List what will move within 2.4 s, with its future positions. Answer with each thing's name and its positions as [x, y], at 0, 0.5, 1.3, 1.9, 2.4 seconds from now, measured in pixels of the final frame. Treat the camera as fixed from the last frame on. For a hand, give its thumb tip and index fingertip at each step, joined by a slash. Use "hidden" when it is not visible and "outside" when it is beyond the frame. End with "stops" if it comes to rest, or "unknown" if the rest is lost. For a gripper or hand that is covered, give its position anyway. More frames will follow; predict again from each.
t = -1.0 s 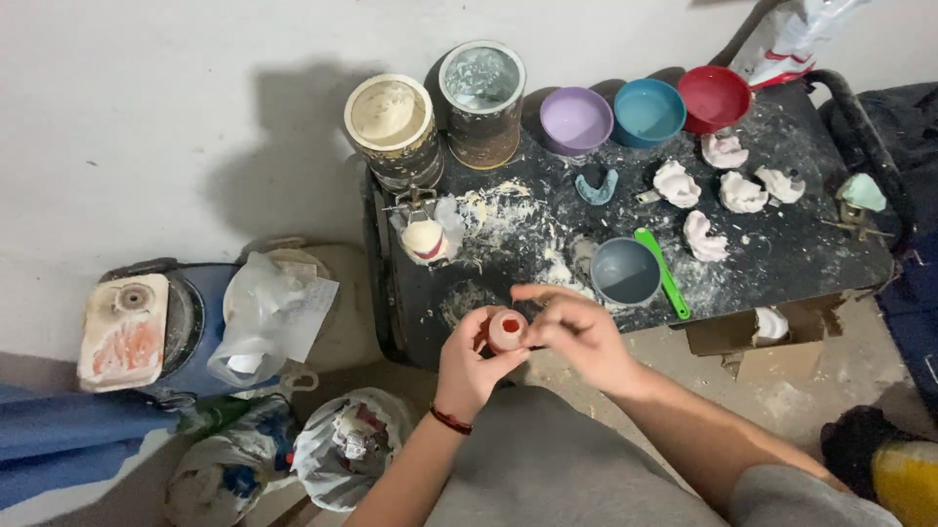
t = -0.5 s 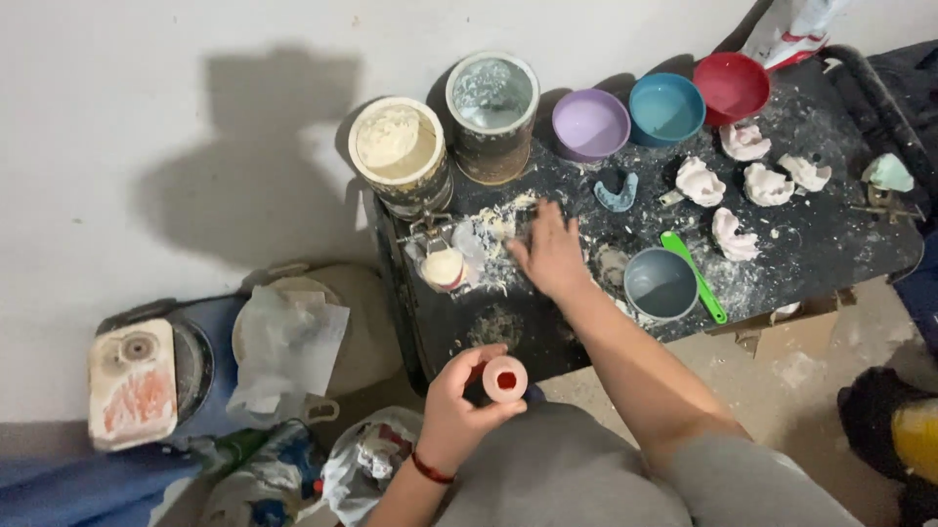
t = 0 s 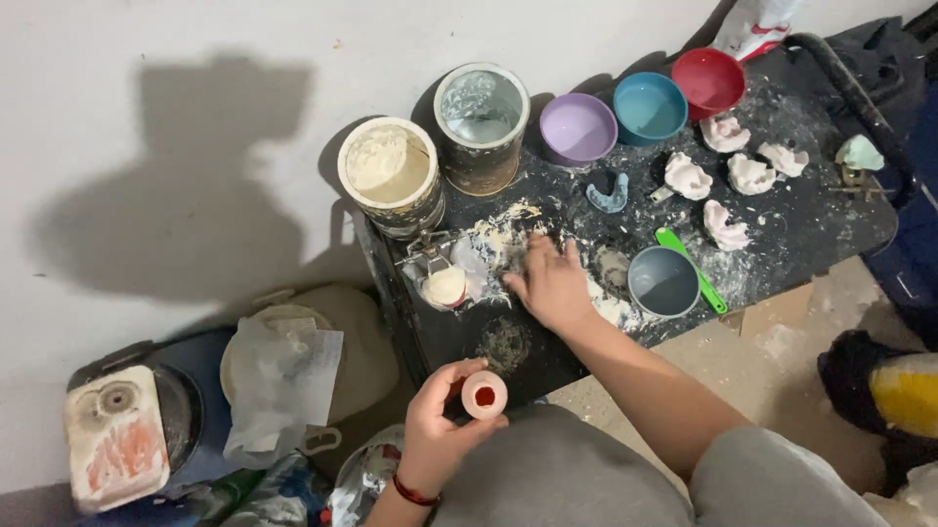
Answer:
small pinkish plastic bottle with red opening: [484, 395] [484, 399] outside outside hidden
left hand: [508, 411]/[485, 365] [509, 417]/[484, 369] outside outside unknown
right hand: [502, 274]/[530, 232] [498, 247]/[533, 238] [420, 479]/[404, 496] outside outside

